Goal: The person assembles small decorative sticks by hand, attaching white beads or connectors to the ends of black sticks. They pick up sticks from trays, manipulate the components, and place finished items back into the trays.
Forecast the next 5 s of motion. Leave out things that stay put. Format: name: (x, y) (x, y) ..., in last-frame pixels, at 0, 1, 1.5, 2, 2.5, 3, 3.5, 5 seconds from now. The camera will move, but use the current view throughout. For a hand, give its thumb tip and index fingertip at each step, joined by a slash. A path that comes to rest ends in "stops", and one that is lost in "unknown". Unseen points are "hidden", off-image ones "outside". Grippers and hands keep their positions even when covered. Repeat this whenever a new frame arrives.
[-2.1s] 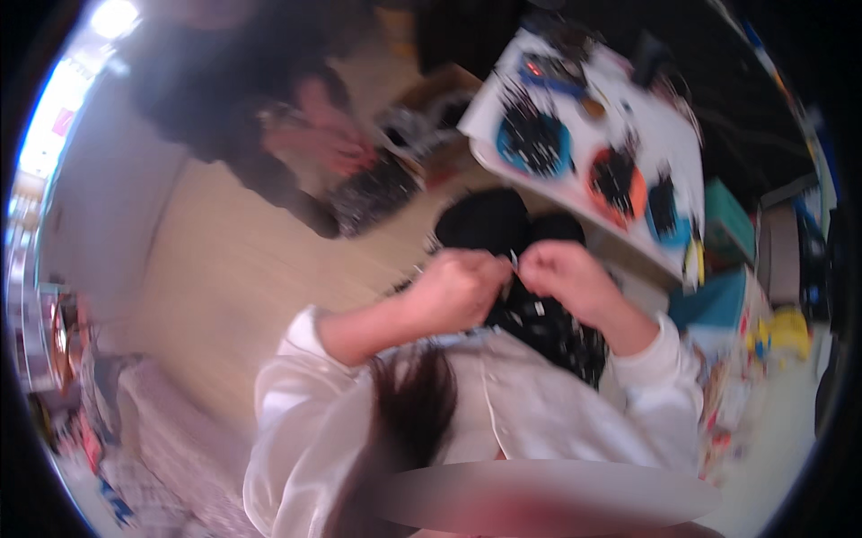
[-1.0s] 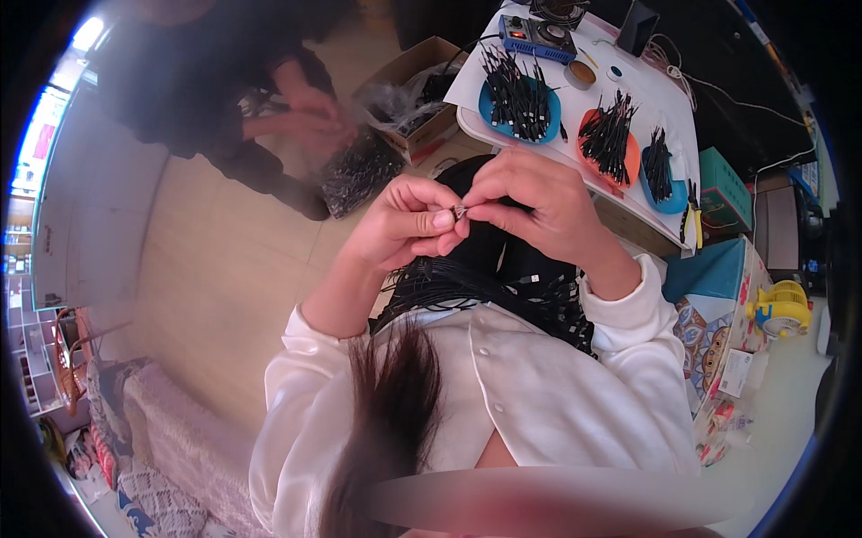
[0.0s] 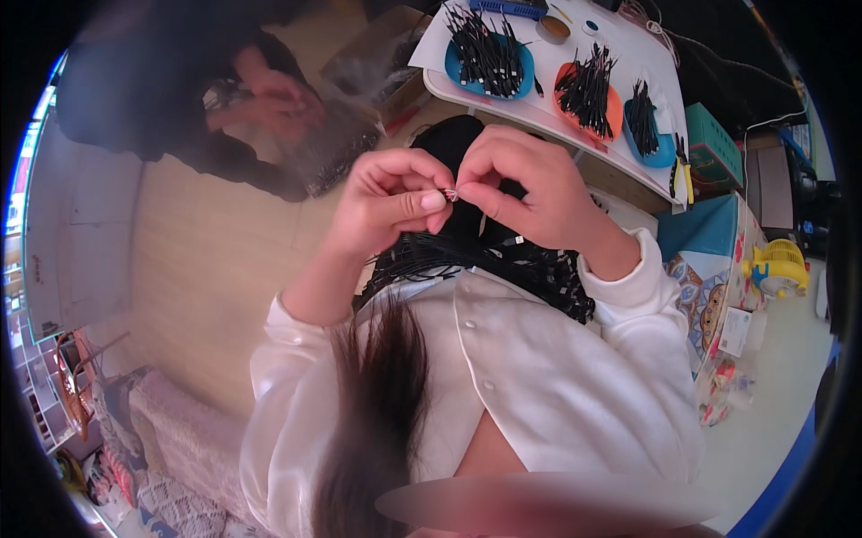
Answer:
black cable bundle: (450, 195) (482, 212) (487, 215) (505, 184) (497, 29) (479, 33) (484, 30) (437, 10)
left hand: (438, 197)/(446, 185) (463, 210)/(479, 202) (473, 215)/(483, 205) (494, 177)/(501, 171) (554, 16)/(558, 13) (527, 17)/(532, 21) (532, 10)/(535, 14) outside
right hand: (468, 197)/(471, 184) (501, 213)/(504, 195) (504, 224)/(505, 205) (524, 190)/(525, 173) (509, 178)/(511, 172) stops

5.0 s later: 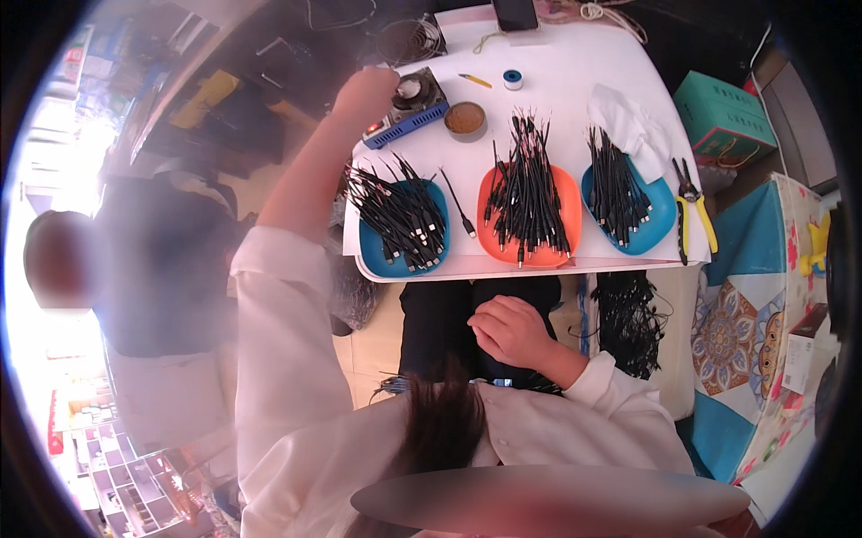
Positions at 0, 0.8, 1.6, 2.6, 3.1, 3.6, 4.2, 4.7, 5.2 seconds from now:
black cable bundle: (353, 159) (269, 381) (263, 414) (649, 337) (620, 280) hidden hidden hidden hidden
black cable bundle: hidden hidden hidden hidden hidden hidden (338, 194) (351, 339) (340, 384)
short black cable: hidden hidden hidden hidden hidden hidden (523, 220) (449, 313) (382, 398)
left hand: (386, 91)/(388, 92) (237, 347)/(234, 334) (208, 395)/(206, 390) (387, 354)/(392, 332) (384, 300)/(384, 285) (379, 204)/(371, 208) (340, 197)/(337, 196) (326, 307)/(338, 305) (316, 368)/(326, 363)
right hand: (479, 329)/(479, 323) (428, 327)/(419, 315) (296, 424)/(303, 409) (653, 345)/(651, 353) (605, 277)/(610, 277) (538, 310)/(544, 308) (518, 227)/(543, 232) (457, 332)/(465, 325) (395, 398)/(406, 387)

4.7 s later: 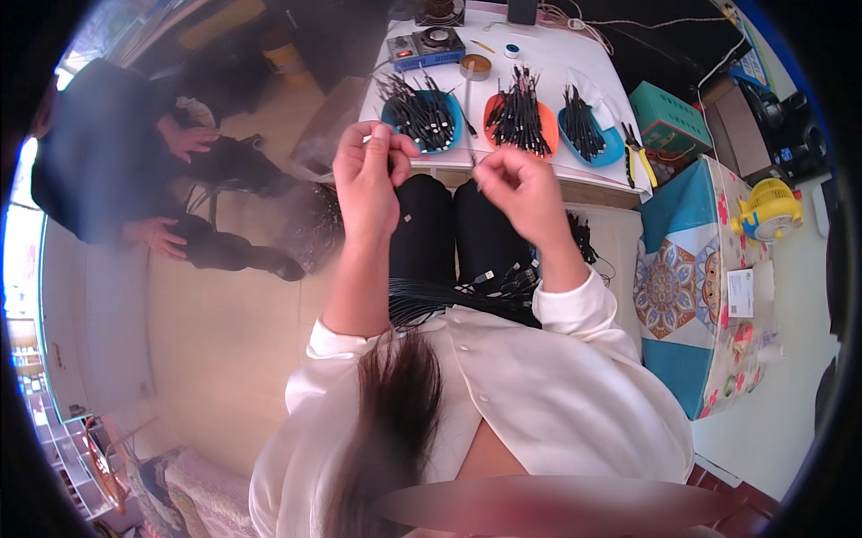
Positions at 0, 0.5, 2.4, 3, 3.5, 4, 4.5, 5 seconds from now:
black cable bundle: (391, 164) (387, 185) (437, 191) (452, 179) (428, 187) (398, 184) (341, 190) (348, 198)
short black cable: (474, 161) (414, 219) hidden hidden hidden hidden hidden hidden
short black cable: hidden hidden hidden hidden (578, 126) (412, 178) hidden hidden
left hand: (382, 126)/(391, 128) (373, 159)/(380, 161) (427, 196)/(432, 183) (448, 185)/(455, 179) (426, 175)/(437, 169) (384, 162)/(395, 156) (336, 193)/(345, 184) (339, 203)/(352, 191)
right hand: (480, 176)/(483, 176) (416, 237)/(428, 226) (452, 170)/(440, 175) (498, 150)/(487, 149) (574, 128)/(580, 132) (424, 206)/(434, 200) (353, 185)/(354, 174) (356, 180)/(353, 179)

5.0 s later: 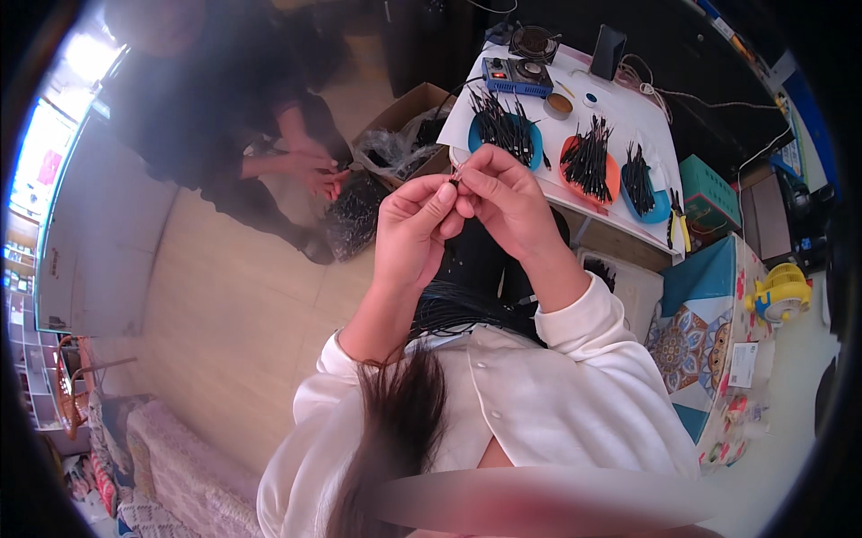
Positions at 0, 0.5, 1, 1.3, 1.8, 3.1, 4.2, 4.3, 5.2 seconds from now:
black cable bundle: (454, 184) (442, 210) (351, 282) (375, 274) (433, 232) (497, 230) (503, 244) (504, 244) (498, 250)
long black USB cable: hidden hidden (432, 278) (442, 245) (453, 241) hidden hidden hidden hidden
left hand: (443, 186)/(458, 179) (430, 216)/(440, 213) (331, 248)/(342, 243) (361, 244)/(376, 240) (430, 217)/(441, 211) (494, 233)/(506, 236) (498, 243)/(509, 248) (500, 243)/(509, 250) (495, 245)/(498, 256)
right hand: (468, 171)/(463, 169) (457, 209)/(434, 201) (450, 275)/(454, 272) (456, 262)/(466, 259) (453, 250)/(460, 242) (510, 212)/(502, 211) (506, 227)/(495, 222) (506, 229)/(496, 222) (503, 218)/(519, 228)

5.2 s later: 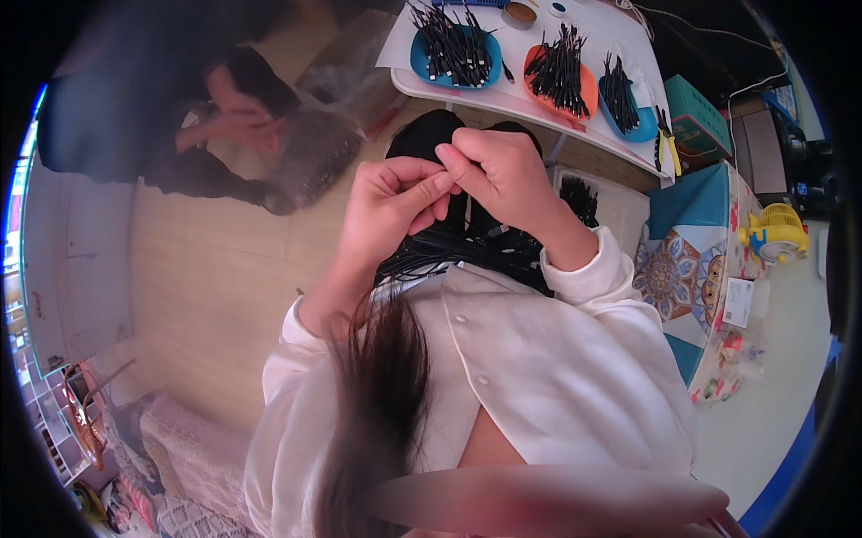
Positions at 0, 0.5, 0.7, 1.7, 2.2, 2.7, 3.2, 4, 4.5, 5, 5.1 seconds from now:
black cable bundle: (451, 182) (459, 188) (463, 188) (472, 181) (471, 188) (477, 195) (466, 194) (457, 195) (482, 218) (494, 223) (495, 229)
left hand: (447, 176)/(453, 188) (451, 188)/(457, 198) (458, 191)/(462, 201) (463, 192)/(467, 186) (464, 198)/(467, 190) (465, 203)/(469, 198) (454, 197)/(469, 201) (438, 194)/(460, 197) (469, 217)/(484, 214) (477, 215)/(495, 214) (483, 224)/(498, 221)
right hand: (453, 144)/(476, 153) (486, 197)/(468, 165) (486, 195)/(484, 172) (498, 187)/(505, 171) (503, 207)/(506, 182) (500, 201)/(499, 180) (491, 198)/(493, 180) (511, 177)/(509, 145) (501, 215)/(505, 207) (517, 233)/(520, 212) (513, 232)/(517, 212)

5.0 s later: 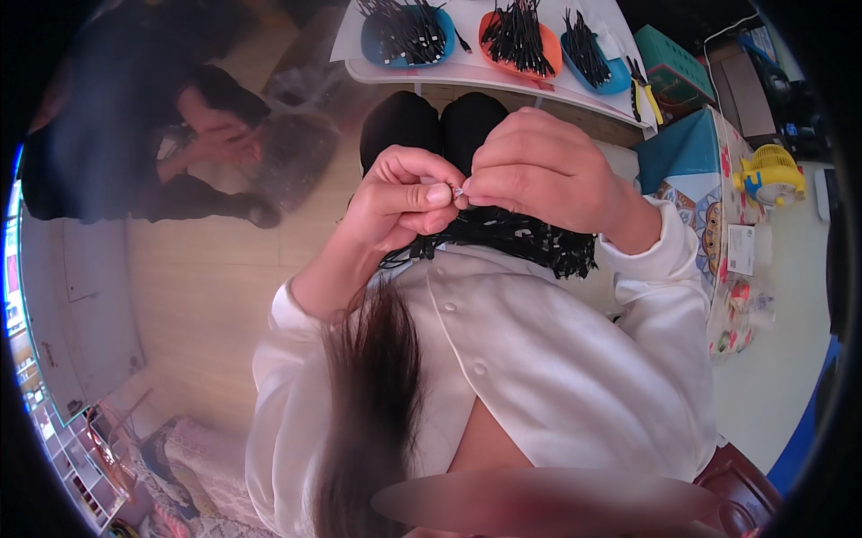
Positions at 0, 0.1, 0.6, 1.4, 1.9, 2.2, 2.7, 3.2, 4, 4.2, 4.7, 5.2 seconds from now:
black cable bundle: (455, 195) (458, 200) (453, 181) (465, 194) (461, 191) (460, 193) (462, 197) (462, 184) (458, 159) (459, 155) (462, 135) outside
left hand: (438, 189)/(457, 185) (445, 197)/(461, 193) (441, 181)/(455, 179) (454, 193)/(462, 187) (451, 189)/(465, 189) (448, 192)/(459, 188) (447, 193)/(461, 202) (455, 187)/(461, 183) (448, 167)/(451, 150) (450, 161)/(450, 151) (460, 133)/(464, 122) unknown
right hand: (481, 201)/(477, 178) (477, 201)/(475, 180) (488, 191)/(481, 165) (479, 200)/(474, 196) (481, 196)/(480, 178) (482, 196)/(480, 192) (477, 194)/(480, 181) (499, 196)/(491, 178) (492, 166)/(491, 144) (492, 162)/(492, 147) (521, 137)/(526, 121) (465, 226)/(457, 222)

